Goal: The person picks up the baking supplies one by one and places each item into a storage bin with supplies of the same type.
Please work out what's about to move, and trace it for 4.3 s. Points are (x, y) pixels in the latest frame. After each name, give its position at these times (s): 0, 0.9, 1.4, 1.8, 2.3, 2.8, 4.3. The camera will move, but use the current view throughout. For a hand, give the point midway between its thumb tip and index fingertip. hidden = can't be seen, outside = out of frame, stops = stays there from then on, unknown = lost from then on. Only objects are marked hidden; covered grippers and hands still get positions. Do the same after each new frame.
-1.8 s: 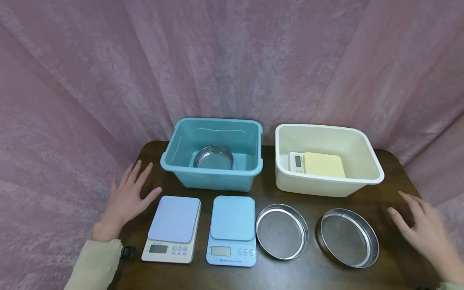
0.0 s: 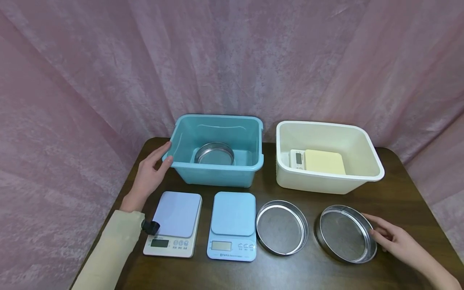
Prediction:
round metal mesh sieve: (347, 234) (344, 229) (339, 218) (332, 210) (329, 192) (321, 179) (275, 129)
right hand: (361, 222) (359, 218) (356, 205) (351, 197) (349, 182) (343, 168) (296, 117)

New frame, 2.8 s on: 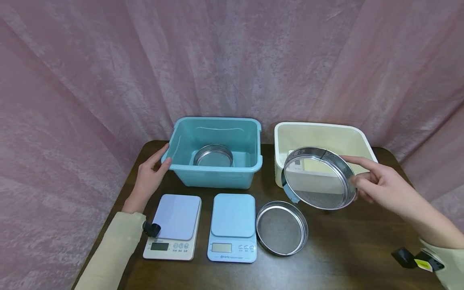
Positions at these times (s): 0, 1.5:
round metal mesh sieve: (320, 179) (273, 131)
right hand: (341, 168) (294, 118)

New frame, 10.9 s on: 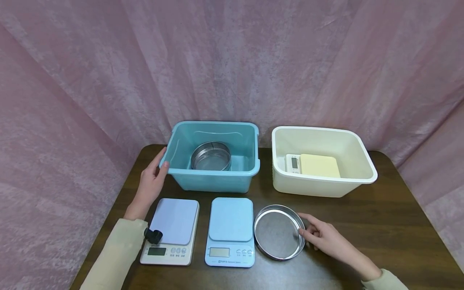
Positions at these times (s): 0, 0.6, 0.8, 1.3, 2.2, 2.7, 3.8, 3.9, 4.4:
round metal mesh sieve: (280, 232) (280, 232) (281, 233) (285, 233) (291, 219) (287, 209) (264, 170) (262, 166) (250, 151)
right hand: (293, 222) (294, 221) (295, 222) (300, 221) (308, 208) (306, 194) (286, 157) (284, 154) (273, 139)

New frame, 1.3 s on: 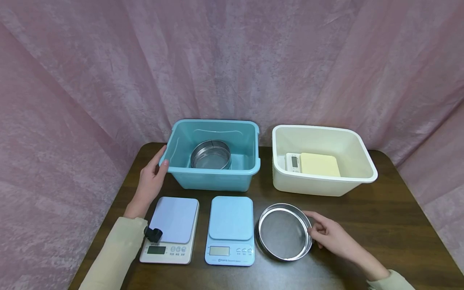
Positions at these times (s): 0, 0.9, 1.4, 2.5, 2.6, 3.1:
round metal mesh sieve: (285, 232) (291, 218) (288, 208) (265, 169) (263, 165) (251, 150)
right hand: (301, 220) (308, 207) (306, 194) (287, 156) (285, 153) (274, 138)

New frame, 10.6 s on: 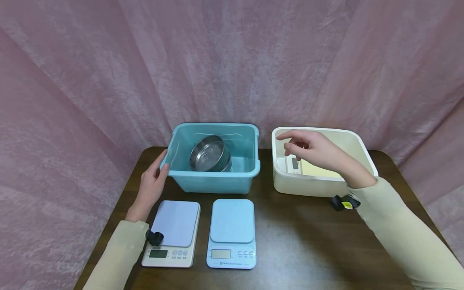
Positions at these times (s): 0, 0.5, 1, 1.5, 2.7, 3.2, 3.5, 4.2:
left hand: (166, 157) (166, 157) (166, 157) (166, 157) (157, 161) (154, 191) (156, 203) (158, 226)
right hand: (279, 145) (310, 151) (345, 158) (373, 162) stops

